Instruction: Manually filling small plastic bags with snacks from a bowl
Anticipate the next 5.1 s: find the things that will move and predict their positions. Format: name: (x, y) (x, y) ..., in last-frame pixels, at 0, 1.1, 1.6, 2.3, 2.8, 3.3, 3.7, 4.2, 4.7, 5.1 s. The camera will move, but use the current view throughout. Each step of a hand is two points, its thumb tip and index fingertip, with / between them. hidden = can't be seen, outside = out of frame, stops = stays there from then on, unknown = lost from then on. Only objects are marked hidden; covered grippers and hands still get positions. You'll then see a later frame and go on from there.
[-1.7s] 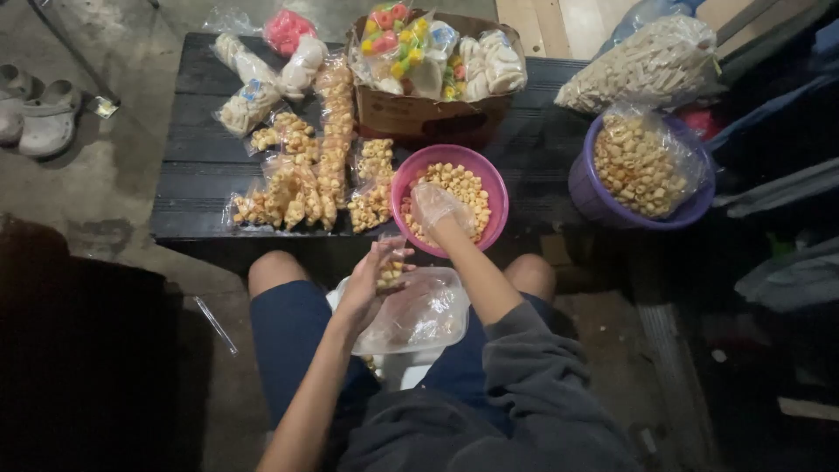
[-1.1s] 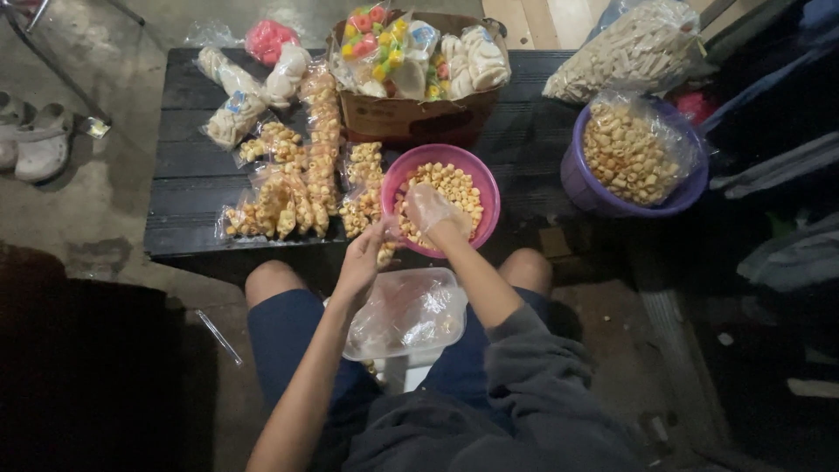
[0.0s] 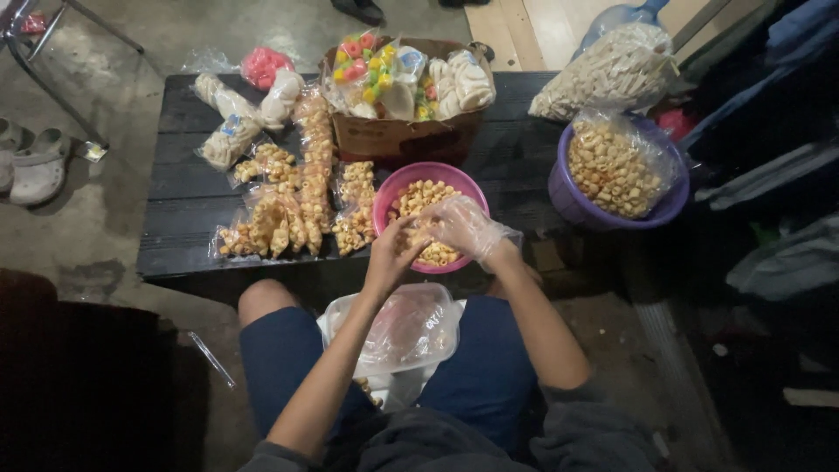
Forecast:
small clear plastic snack bag: (416, 233) (416, 233) (408, 233) (403, 257) (394, 312) (379, 300) (380, 286) (388, 263) (413, 249) (413, 251)
left hand: (433, 245)/(417, 219) (434, 241)/(420, 215) (419, 239)/(398, 209) (421, 267)/(404, 248) (398, 293)/(403, 285) (356, 263)/(397, 264) (375, 270)/(385, 253) (405, 270)/(387, 239) (435, 256)/(415, 226) (436, 259)/(415, 227)
right hand: (428, 233)/(420, 217) (425, 218)/(425, 213) (417, 230)/(417, 222) (419, 262)/(421, 254) (406, 303)/(400, 291) (430, 235)/(431, 226) (427, 238)/(425, 238) (423, 228)/(422, 217) (419, 235)/(418, 222) (424, 229)/(427, 220)

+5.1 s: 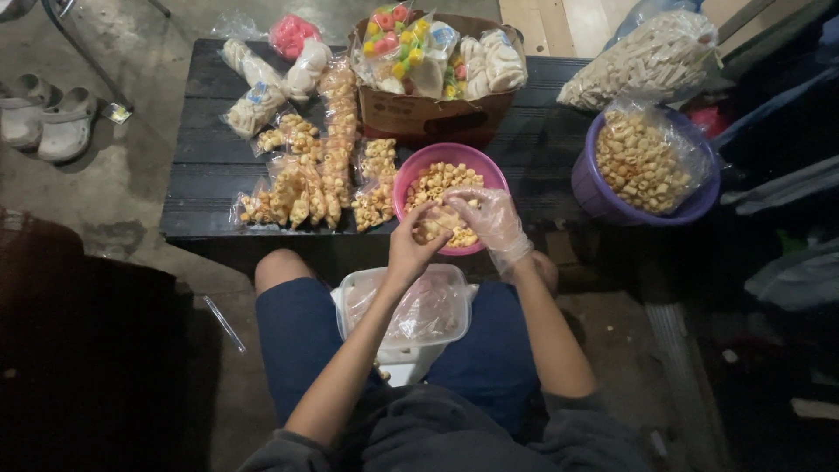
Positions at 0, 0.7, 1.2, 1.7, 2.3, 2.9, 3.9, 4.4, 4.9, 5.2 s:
small clear plastic snack bag: (433, 227) (435, 228) (424, 236) (431, 265) (426, 276) (421, 274) (419, 276) (422, 277) (418, 298) (400, 283)
left hand: (455, 237)/(435, 203) (463, 239)/(441, 203) (449, 244)/(436, 205) (442, 278)/(433, 251) (443, 288)/(435, 261) (439, 284)/(434, 262) (439, 288)/(435, 265) (440, 289)/(435, 265) (418, 269)/(435, 283) (372, 252)/(416, 248)
right hand: (446, 204)/(449, 196) (429, 186)/(436, 186) (425, 236)/(434, 224) (444, 263)/(454, 252) (449, 265)/(455, 267) (441, 275)/(447, 266) (437, 278)/(442, 278) (433, 278)/(435, 269) (413, 288)/(410, 259) (447, 206)/(446, 190)

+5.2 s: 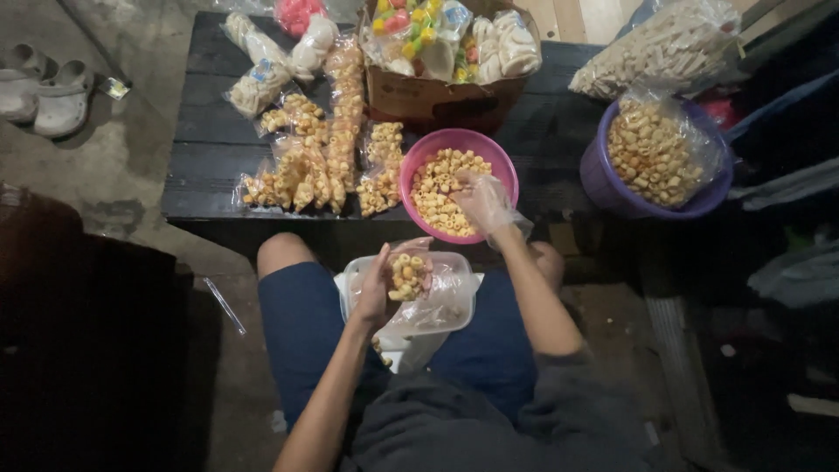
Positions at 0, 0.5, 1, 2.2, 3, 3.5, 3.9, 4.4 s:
small clear plastic snack bag: (406, 275) (399, 267) (408, 251) (425, 238) (424, 238) (429, 240) (427, 239) (420, 246)
left hand: (379, 243)/(423, 240) (379, 244)/(410, 229) (428, 265)/(411, 226) (450, 244)/(427, 214) (451, 244)/(429, 215) (456, 248)/(434, 218) (452, 244)/(429, 216) (450, 250)/(428, 226)
right hand: (455, 198)/(455, 181) (457, 193)/(453, 188) (451, 199)/(454, 193) (431, 208)/(435, 230) (452, 213)/(461, 198) (432, 220)/(436, 207) (438, 203)/(449, 202) (447, 190)/(445, 186)

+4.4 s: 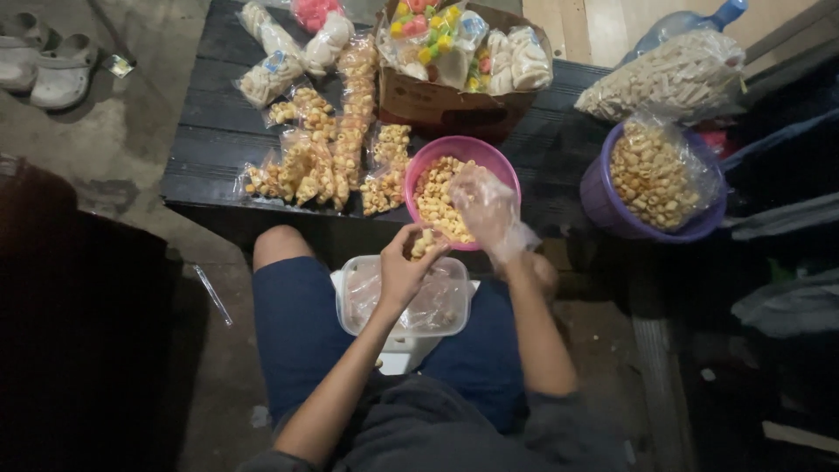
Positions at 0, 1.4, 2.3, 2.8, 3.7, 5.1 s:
small clear plastic snack bag: (423, 244) (405, 301) (404, 298) (404, 296) (376, 159) (371, 137)
left hand: (453, 250)/(432, 225) (401, 285)/(402, 282) (398, 280)/(397, 282) (389, 279)/(393, 280) (362, 162)/(361, 158) (395, 289)/(395, 286)
right hand: (453, 190)/(451, 187) (405, 293)/(413, 291) (402, 289)/(405, 286) (416, 282)/(416, 281) (435, 272)/(427, 277) (402, 290)/(412, 275)

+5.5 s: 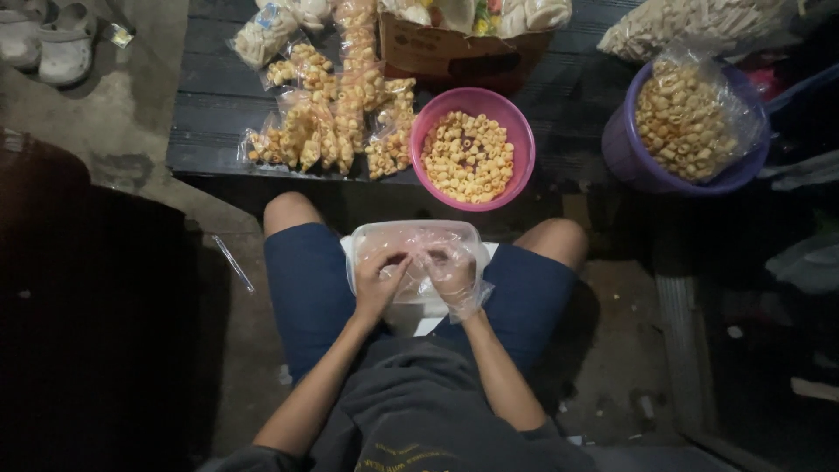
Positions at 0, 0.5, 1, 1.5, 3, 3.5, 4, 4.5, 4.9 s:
left hand: (412, 260)/(406, 254) (416, 262)/(410, 247) (411, 268)/(411, 247) (417, 276)/(421, 244) (401, 252)/(402, 251) (417, 254)/(427, 250) (408, 252)/(409, 278) (405, 253)/(413, 260) (407, 254)/(418, 260)
right hand: (418, 254)/(424, 251) (414, 254)/(418, 255) (409, 263)/(415, 262) (422, 259)/(425, 258) (435, 246)/(435, 244) (405, 271)/(417, 255) (414, 281)/(419, 270) (411, 266)/(413, 259) (417, 251)/(413, 247)

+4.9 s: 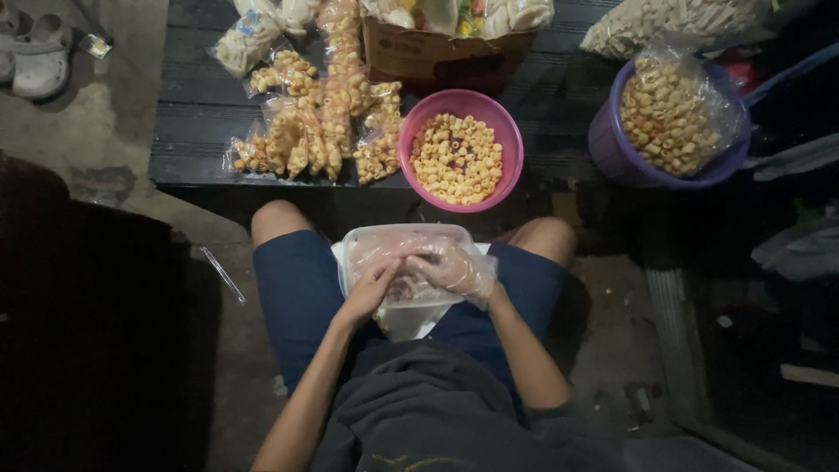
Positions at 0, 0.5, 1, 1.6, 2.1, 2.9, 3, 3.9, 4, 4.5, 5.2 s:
small clear plastic snack bag: (405, 279) (393, 268) (400, 248) (426, 218) (424, 229) (429, 234) (431, 234) (433, 236) (432, 235) (433, 233) (441, 241)
handful of yellow snack rings: hidden hidden (460, 169) (475, 167) (456, 211) (453, 203) (452, 205) (435, 236) (435, 237) (432, 237) (440, 244)
left hand: (399, 261)/(410, 267) (370, 242)/(394, 253) (405, 232)/(406, 216) (456, 228)/(434, 196) (450, 235)/(435, 201) (456, 243)/(439, 205) (458, 243)/(438, 202) (462, 244)/(444, 205) (460, 243)/(442, 205) (458, 242)/(437, 202) (468, 251)/(450, 210)
right hand: (409, 260)/(405, 256) (451, 200)/(462, 182) (445, 172)/(448, 161) (455, 165)/(462, 153) (431, 230)/(431, 211) (444, 214)/(441, 201) (439, 218)/(437, 199) (440, 214)/(430, 192) (433, 215)/(420, 190) (445, 213)/(437, 189) (466, 210)/(464, 192)

